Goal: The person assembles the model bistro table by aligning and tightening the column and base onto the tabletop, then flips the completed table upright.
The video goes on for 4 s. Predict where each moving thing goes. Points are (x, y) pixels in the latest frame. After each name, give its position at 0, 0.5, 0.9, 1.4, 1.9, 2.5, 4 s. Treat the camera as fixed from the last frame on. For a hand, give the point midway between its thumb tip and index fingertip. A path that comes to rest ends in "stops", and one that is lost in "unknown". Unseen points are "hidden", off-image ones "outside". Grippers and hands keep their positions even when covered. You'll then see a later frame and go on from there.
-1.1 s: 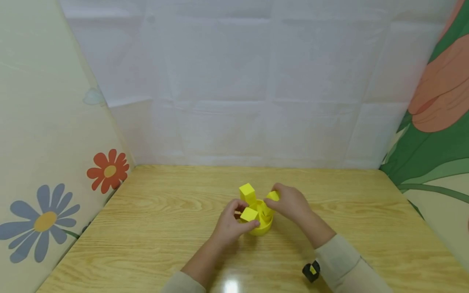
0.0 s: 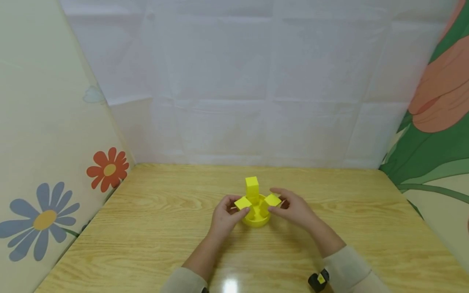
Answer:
right hand: (254, 198) (255, 199) (250, 201) (244, 198) (247, 196) (244, 192) (259, 198)

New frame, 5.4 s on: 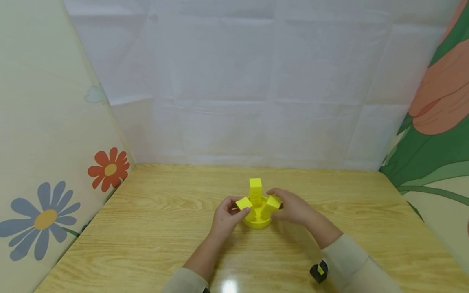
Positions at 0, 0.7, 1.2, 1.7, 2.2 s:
yellow round tabletop with attached legs: (257, 215) (259, 216) (253, 203) (252, 197) (258, 198)
yellow square table leg: (270, 207) (276, 207) (278, 205) (260, 220) (246, 223)
left hand: (232, 202) (229, 200) (235, 201) (235, 193) (240, 194)
right hand: (253, 202) (258, 205) (260, 200) (262, 178) (251, 192)

